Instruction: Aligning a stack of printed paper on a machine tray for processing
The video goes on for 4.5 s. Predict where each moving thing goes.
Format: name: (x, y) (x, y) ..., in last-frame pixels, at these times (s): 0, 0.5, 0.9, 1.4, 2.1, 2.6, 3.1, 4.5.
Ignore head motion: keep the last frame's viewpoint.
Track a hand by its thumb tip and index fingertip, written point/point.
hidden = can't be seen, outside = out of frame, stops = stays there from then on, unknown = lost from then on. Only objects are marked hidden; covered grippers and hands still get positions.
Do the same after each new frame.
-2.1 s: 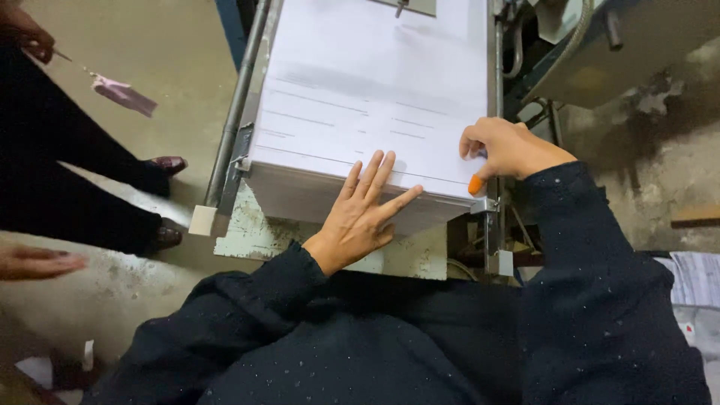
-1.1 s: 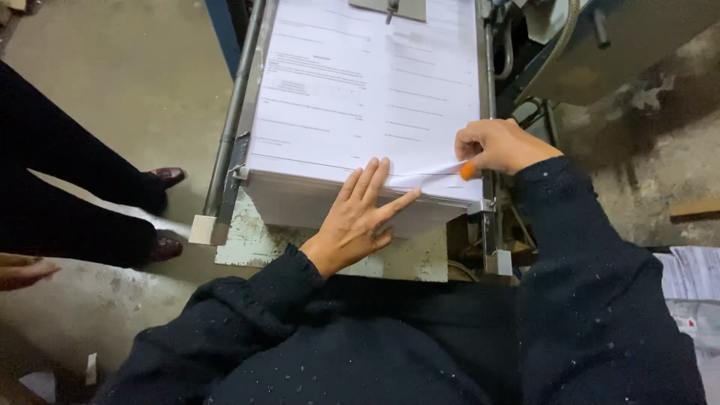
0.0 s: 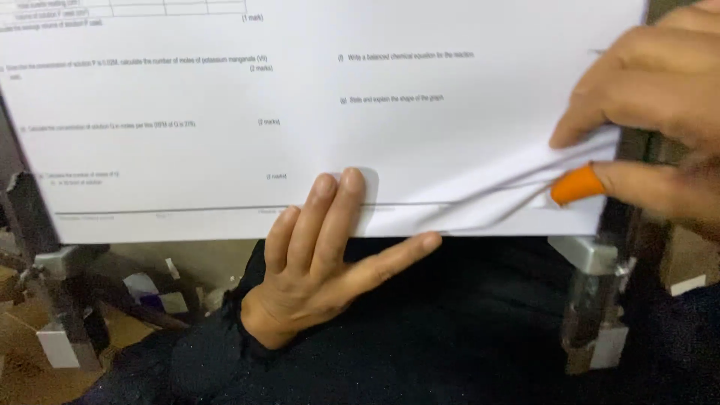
stack of printed white paper sheets: (321, 73) (304, 77) (256, 47) (239, 52) (262, 32) outside (218, 24) (220, 56)
left hand: (371, 203)/(430, 238) (398, 330)/(437, 286) (375, 328)/(414, 329) (360, 328)/(406, 328) (346, 376)/outside (341, 379)/outside (341, 341)/(393, 363) (344, 334)/(396, 353)
right hand: (556, 193)/(560, 142) (560, 237)/(562, 178) (553, 250)/(555, 204) (549, 275)/(560, 186) (545, 226)/(551, 144) (543, 180)/(555, 130) (525, 258)/(558, 183) (536, 257)/(550, 176)

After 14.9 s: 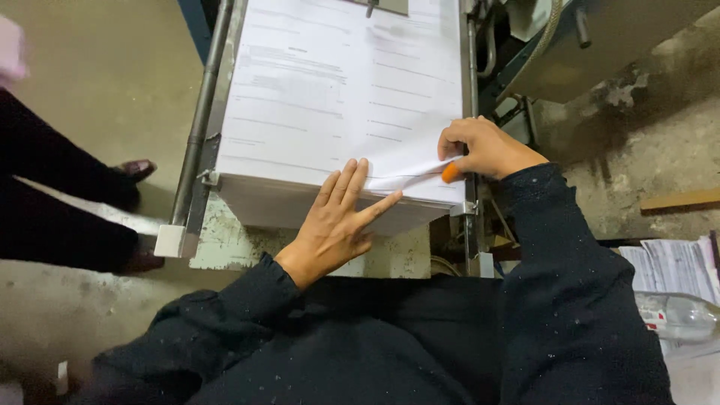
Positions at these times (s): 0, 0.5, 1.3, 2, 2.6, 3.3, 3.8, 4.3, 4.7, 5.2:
right hand: (442, 183)/(448, 156) (443, 191)/(445, 161) (445, 200)/(444, 162) (442, 193)/(444, 160) (443, 185)/(449, 160) (444, 201)/(446, 162) stops

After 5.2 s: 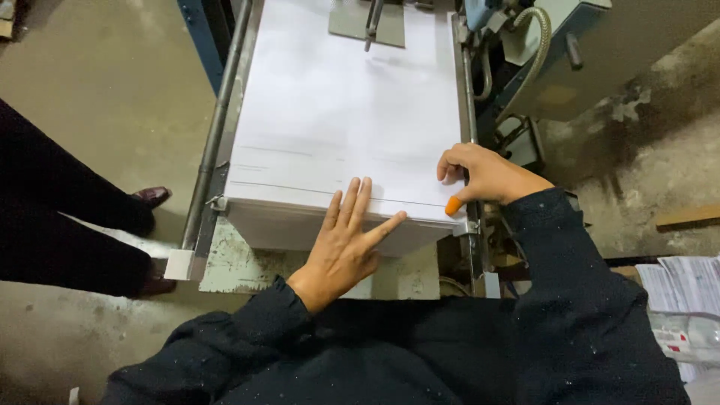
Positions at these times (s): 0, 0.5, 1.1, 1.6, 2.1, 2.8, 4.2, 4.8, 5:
right hand: (444, 213)/(445, 179) (445, 211)/(446, 178) (444, 217)/(445, 180) (444, 218)/(444, 179) (447, 217)/(448, 177) (440, 207)/(447, 178) (459, 215)/(446, 180) (452, 214)/(442, 183) (448, 206)/(445, 182)

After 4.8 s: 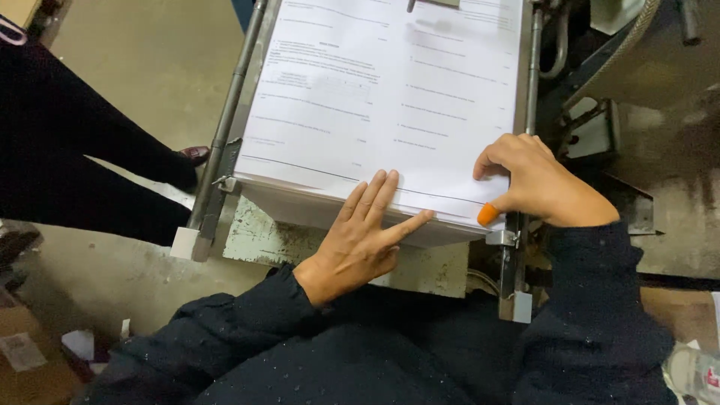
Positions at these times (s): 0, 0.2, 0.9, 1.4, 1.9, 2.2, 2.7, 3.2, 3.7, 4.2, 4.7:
left hand: (384, 245)/(429, 211) (386, 253)/(430, 211) (388, 249)/(427, 208) (385, 247)/(425, 208) (384, 248)/(425, 210) (384, 252)/(424, 212) (387, 250)/(422, 211) (387, 253)/(424, 212) (388, 253)/(424, 214) (388, 256)/(424, 215) (390, 260)/(428, 214)
right hand: (485, 221)/(479, 183) (482, 211)/(482, 182) (468, 209)/(477, 174) (472, 221)/(477, 172) (472, 211)/(480, 176) (485, 227)/(484, 178) (488, 224)/(481, 177) (487, 223)/(484, 179) (476, 213)/(485, 181) stops

